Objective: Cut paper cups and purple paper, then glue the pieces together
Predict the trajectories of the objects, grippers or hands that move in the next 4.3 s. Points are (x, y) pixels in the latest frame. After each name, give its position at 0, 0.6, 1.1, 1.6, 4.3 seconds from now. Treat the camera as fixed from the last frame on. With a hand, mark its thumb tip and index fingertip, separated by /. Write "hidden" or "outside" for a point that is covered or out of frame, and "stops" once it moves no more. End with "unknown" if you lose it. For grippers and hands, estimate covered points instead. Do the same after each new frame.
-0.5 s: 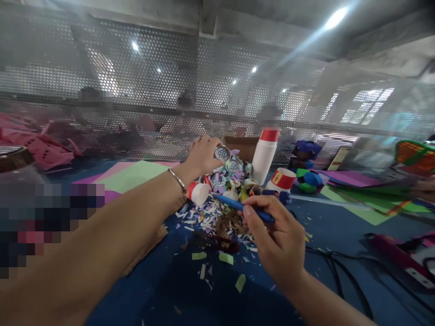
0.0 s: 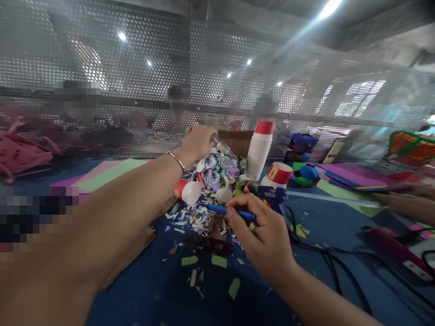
blue pen: (230, 212) (216, 228) (210, 258) stops
red and white paper cup without a bottom: (188, 191) (185, 189) (190, 196) (224, 191) (169, 228)
left hand: (213, 143)/(216, 138) (185, 189)/(183, 179) (182, 199)/(192, 185) (200, 226)/(200, 207) unknown
right hand: (232, 210)/(228, 213) (218, 233)/(214, 233) (216, 233)/(209, 213) (241, 191)/(239, 195) (169, 244)/(174, 215)

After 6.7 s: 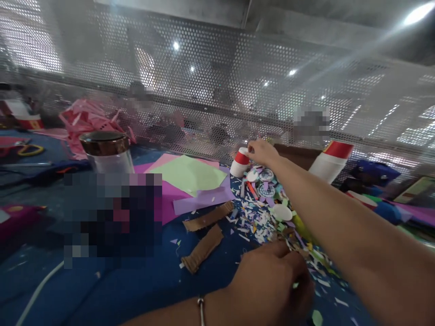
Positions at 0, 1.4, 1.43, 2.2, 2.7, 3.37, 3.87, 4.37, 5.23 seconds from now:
red and white paper cup: hidden (273, 201) (273, 205) (328, 219) (269, 278) (251, 259) (251, 259) (251, 259) (281, 241)
red and white paper cup: hidden hidden hidden (271, 217) (238, 205) (239, 205) (242, 203) (232, 182) (236, 175)
small dark red scissors: (292, 264) (292, 264) (292, 264) (292, 264) (292, 264) (292, 264) (288, 252) (293, 241) (301, 221)
left hand: (308, 289)/(309, 286) (272, 220)/(244, 184) (275, 222)/(245, 185) (270, 238)/(269, 201) (249, 219)/(235, 195) (248, 221)/(238, 196) (253, 217)/(240, 198) (246, 188)/(226, 174) (251, 183)/(222, 168)

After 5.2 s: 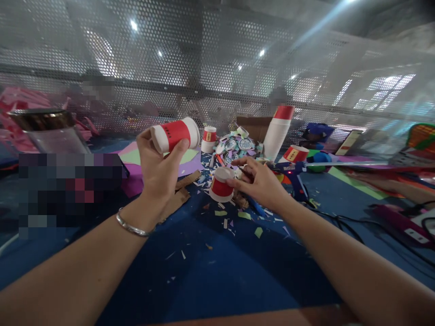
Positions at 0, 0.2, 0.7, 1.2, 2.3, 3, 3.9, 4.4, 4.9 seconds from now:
red and white paper cup: (175, 136) (193, 141) (234, 172) (227, 158) (218, 148) (231, 161) (231, 156) (230, 154) (232, 151)
small dark red scissors: (243, 171) (249, 159) (265, 160) (265, 149) (228, 171) hidden hidden hidden hidden
left hand: (188, 140)/(163, 133) (203, 145)/(184, 139) (232, 168)/(240, 176) (227, 174)/(224, 158) (221, 165)/(210, 146) (228, 176)/(222, 151) (228, 173)/(217, 149) (227, 174)/(216, 147) (229, 175)/(218, 141)
right hand: (226, 180)/(232, 168) (239, 163)/(241, 167) (244, 165)/(251, 172) (260, 150)/(255, 159) (229, 173)/(234, 186) (229, 171)/(237, 190) (233, 164)/(236, 188) (233, 164)/(237, 191) (235, 163)/(240, 191)

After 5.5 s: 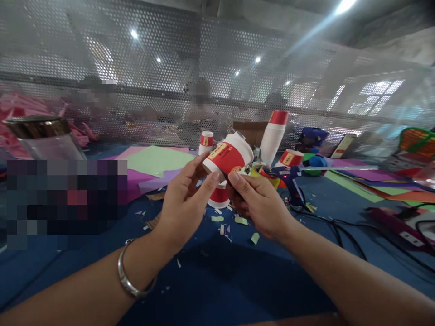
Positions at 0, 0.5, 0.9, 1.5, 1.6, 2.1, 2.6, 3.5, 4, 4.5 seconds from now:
left hand: (221, 172)/(215, 151) (223, 176)/(218, 154) (225, 177)/(214, 156) (221, 172)/(211, 160) (220, 168)/(211, 164) (228, 187)/(217, 165) (225, 177)/(215, 166) (227, 186)/(216, 168) (224, 175)/(214, 167) (227, 176)/(216, 166)

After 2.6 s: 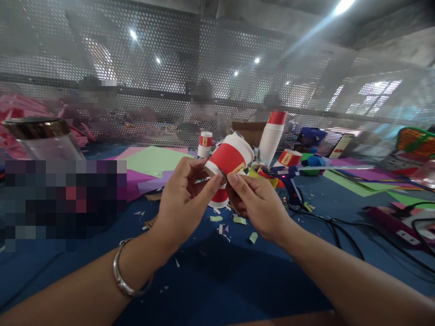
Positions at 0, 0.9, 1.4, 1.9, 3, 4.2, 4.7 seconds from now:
left hand: (223, 177)/(213, 166) (225, 186)/(214, 168) (222, 174)/(213, 166) (224, 175)/(214, 166) (223, 184)/(211, 170) (220, 176)/(212, 170) (227, 182)/(211, 169)

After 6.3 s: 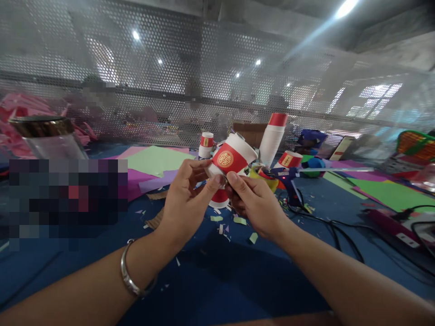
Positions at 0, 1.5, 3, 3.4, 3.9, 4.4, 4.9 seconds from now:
red and white paper cup: (230, 158) (235, 168) (243, 198) stops
small dark red scissors: hidden hidden (241, 183) (242, 180) (233, 179) (223, 178) (223, 178)
white paper cup bottom: hidden (211, 171) (219, 181) (218, 186) (217, 176) stops
left hand: (223, 178)/(212, 165) (221, 175)/(209, 165) (216, 163)/(227, 173) (220, 177)/(228, 173) (216, 186)/(219, 163) (211, 185)/(223, 164) (217, 185)/(221, 162)
right hand: (228, 175)/(231, 197) (227, 174)/(236, 200) (226, 180)/(235, 190) (226, 178)/(235, 187) (230, 172)/(235, 194) (226, 177)/(233, 201) (225, 179)/(240, 201)

